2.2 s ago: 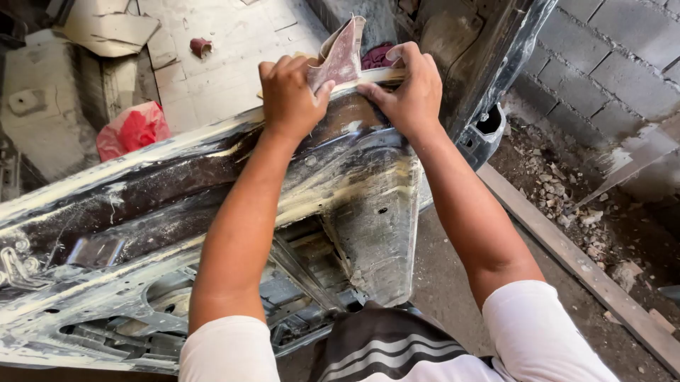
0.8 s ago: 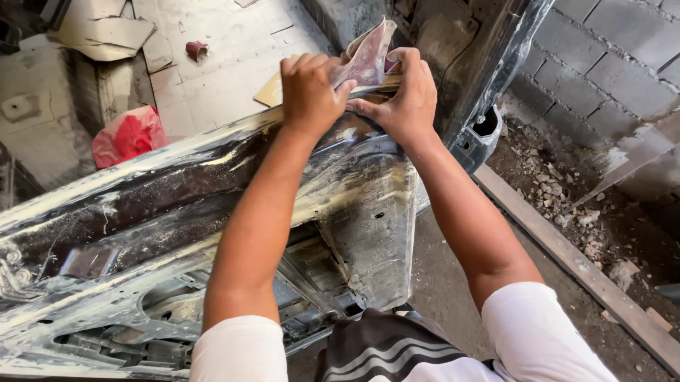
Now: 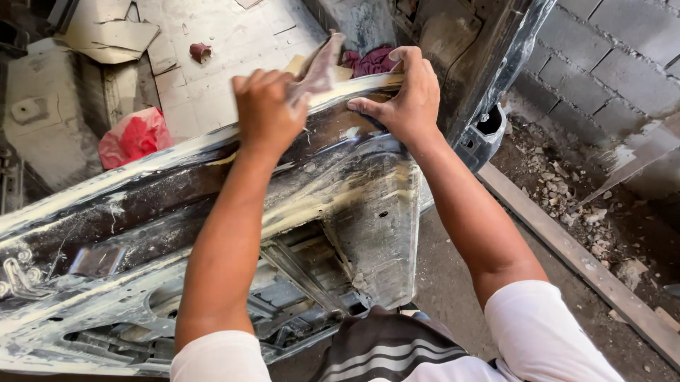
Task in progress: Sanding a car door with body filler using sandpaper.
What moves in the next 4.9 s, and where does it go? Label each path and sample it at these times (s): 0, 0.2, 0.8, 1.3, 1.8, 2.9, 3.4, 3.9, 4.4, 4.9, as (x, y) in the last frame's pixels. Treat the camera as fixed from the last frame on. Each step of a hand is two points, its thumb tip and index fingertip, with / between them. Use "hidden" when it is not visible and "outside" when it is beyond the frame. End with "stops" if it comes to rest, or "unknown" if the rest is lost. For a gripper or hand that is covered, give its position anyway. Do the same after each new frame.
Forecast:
folded reddish sandpaper: (317, 70) (222, 61) (233, 70) (238, 69) (238, 66) (281, 55) (310, 59) (402, 61) (400, 71) (425, 83)
left hand: (306, 90)/(294, 84) (256, 79)/(230, 67) (261, 90)/(248, 86) (263, 93)/(252, 89) (266, 91)/(252, 92) (299, 84)/(289, 76) (322, 83)/(316, 73) (395, 78)/(382, 65) (396, 72)/(386, 75) (408, 77)/(400, 78)
right hand: (352, 103)/(394, 60) (351, 99)/(383, 56) (302, 148)/(311, 92) (347, 123)/(373, 73) (305, 167)/(315, 110) (484, 81)/(478, 82) (402, 69)/(396, 68) (407, 85)/(402, 75) (408, 91)/(416, 70) (407, 91)/(425, 70)

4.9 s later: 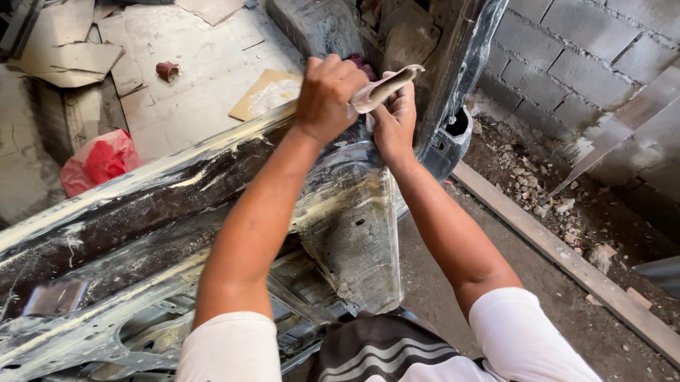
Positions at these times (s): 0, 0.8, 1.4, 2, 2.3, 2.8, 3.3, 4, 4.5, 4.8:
folded reddish sandpaper: (384, 89) (322, 73) (365, 133) (360, 124) (363, 125) (350, 125) (362, 130) (345, 128) (355, 130) (378, 140)
left hand: (367, 84)/(359, 86) (326, 81)/(315, 85) (340, 123)/(343, 105) (334, 157)/(307, 94) (335, 163)/(296, 91) (336, 161)/(296, 91) (339, 162)/(296, 89) (339, 162)/(302, 93) (339, 161)/(300, 93) (336, 165)/(303, 94)
right hand: (370, 98)/(385, 76) (373, 103)/(385, 76) (383, 129)/(374, 106) (377, 113)/(362, 95) (379, 109)/(366, 94) (365, 113)/(350, 96) (371, 113)/(364, 103) (361, 116)/(344, 100) (373, 118)/(354, 101) (392, 126)/(377, 112)

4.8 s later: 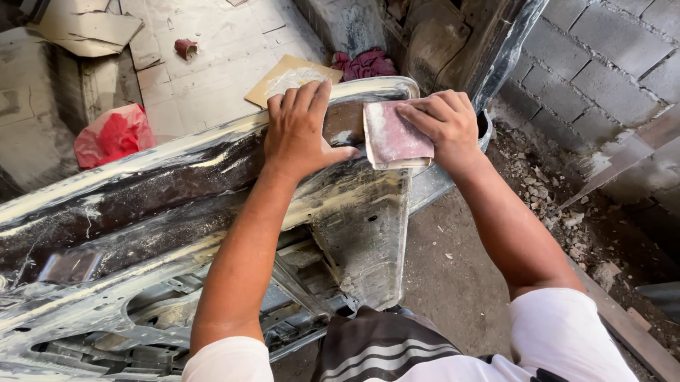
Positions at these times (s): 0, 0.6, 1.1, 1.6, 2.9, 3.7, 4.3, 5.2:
folded reddish sandpaper: (397, 134) (369, 69) (388, 90) (408, 83) (255, 80) (270, 69) (256, 75) (340, 71)
left hand: (352, 156)/(328, 80) (359, 82)/(353, 76) (380, 87)/(372, 79) (394, 76)/(383, 78) (272, 89)/(261, 77) (288, 85)/(280, 73) (272, 90)/(265, 76) (335, 77)/(322, 86)
right hand: (412, 121)/(399, 106) (368, 93)/(378, 71) (376, 92)/(395, 75) (379, 94)/(396, 76) (309, 134)/(319, 85) (378, 78)/(406, 39) (397, 80)/(425, 44) (361, 88)/(384, 77)

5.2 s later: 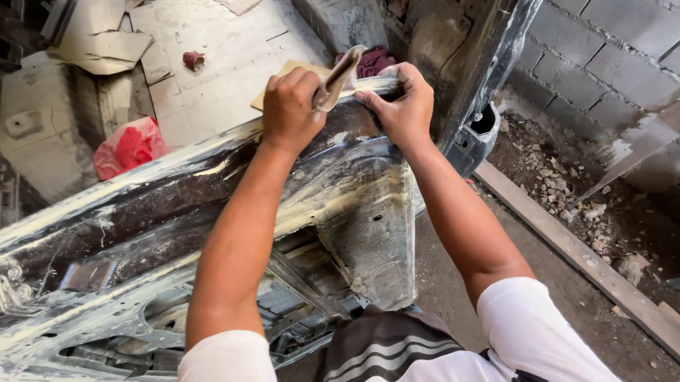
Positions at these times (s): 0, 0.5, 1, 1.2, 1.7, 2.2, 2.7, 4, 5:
folded reddish sandpaper: (338, 79) (362, 70) (344, 71) (357, 68) (339, 74) (375, 77) (333, 75) (380, 64) (252, 80)
left hand: (333, 85)/(320, 94) (342, 87)/(337, 87) (328, 87)/(325, 91) (334, 85)/(330, 90) (325, 90)/(322, 94) (351, 85)/(347, 88) (326, 92)/(321, 93) (362, 81)/(354, 79) (271, 97)/(259, 96)
right hand: (360, 94)/(381, 82) (359, 95)/(380, 84) (360, 96)/(380, 84) (360, 95)/(381, 85) (359, 97)/(380, 86) (360, 96)/(381, 88) (359, 96)/(381, 85) (365, 98)/(396, 69) (322, 141)/(338, 91)

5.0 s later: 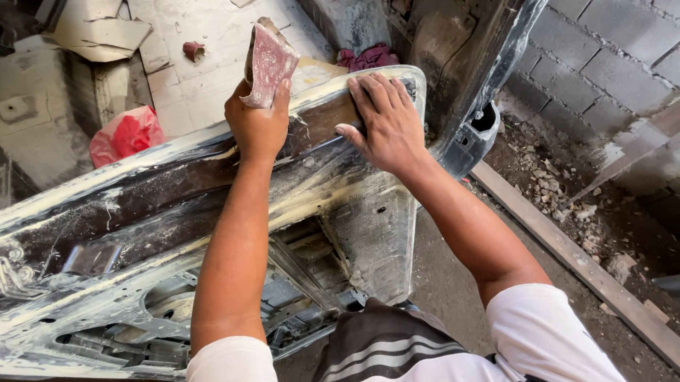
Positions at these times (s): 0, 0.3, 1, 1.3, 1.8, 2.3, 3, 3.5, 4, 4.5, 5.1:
folded reddish sandpaper: (269, 64) (271, 63) (270, 62) (271, 60) (272, 59) (226, 70) (314, 93) (341, 76) (306, 79) (280, 103) (349, 87)
left hand: (287, 81)/(275, 80) (285, 80)/(273, 79) (287, 80)/(271, 82) (286, 81)/(271, 83) (287, 79)/(275, 80) (248, 86)/(238, 80) (305, 103)/(298, 104) (321, 92)/(318, 90) (305, 98)/(295, 104) (274, 106)/(274, 111) (316, 94)/(320, 94)
right hand: (337, 127)/(354, 78) (362, 119)/(386, 70) (308, 158)/(314, 102) (347, 142)/(361, 92) (445, 118)/(449, 123) (305, 128)/(332, 76) (323, 107)/(349, 74) (325, 113)/(354, 40) (324, 122)/(362, 37) (322, 121)/(357, 36) (341, 114)/(370, 32)

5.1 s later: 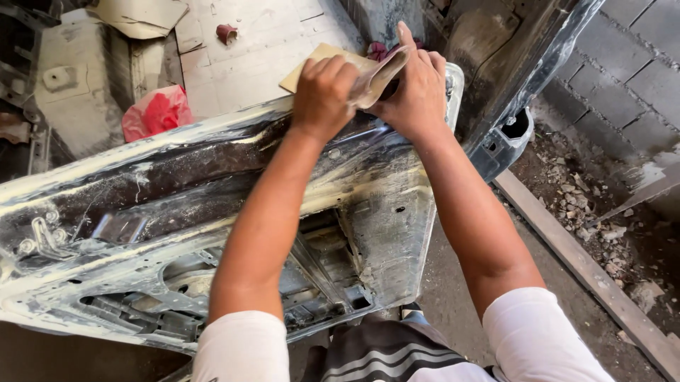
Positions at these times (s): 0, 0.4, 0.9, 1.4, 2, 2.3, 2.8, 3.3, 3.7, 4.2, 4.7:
folded reddish sandpaper: (377, 77) (363, 82) (275, 101) (277, 101) (229, 91) (239, 90) (256, 80) (283, 75) (299, 76) (302, 72) (311, 67)
left hand: (343, 83)/(348, 83) (334, 81)/(333, 88) (276, 98)/(267, 110) (273, 105)/(262, 113) (246, 102)/(235, 94) (257, 99)/(246, 89) (276, 90)/(264, 80) (301, 84)/(292, 72) (316, 87)/(307, 74) (317, 85)/(310, 72) (327, 80)/(317, 64)
right hand: (367, 104)/(404, 22) (358, 107)/(405, 22) (357, 109)/(398, 28) (354, 106)/(385, 36) (254, 182)/(254, 127) (268, 173)/(274, 117) (303, 154)/(316, 97) (351, 136)/(374, 79) (373, 128)/(402, 72) (483, 106)/(515, 82) (326, 161)/(330, 105)

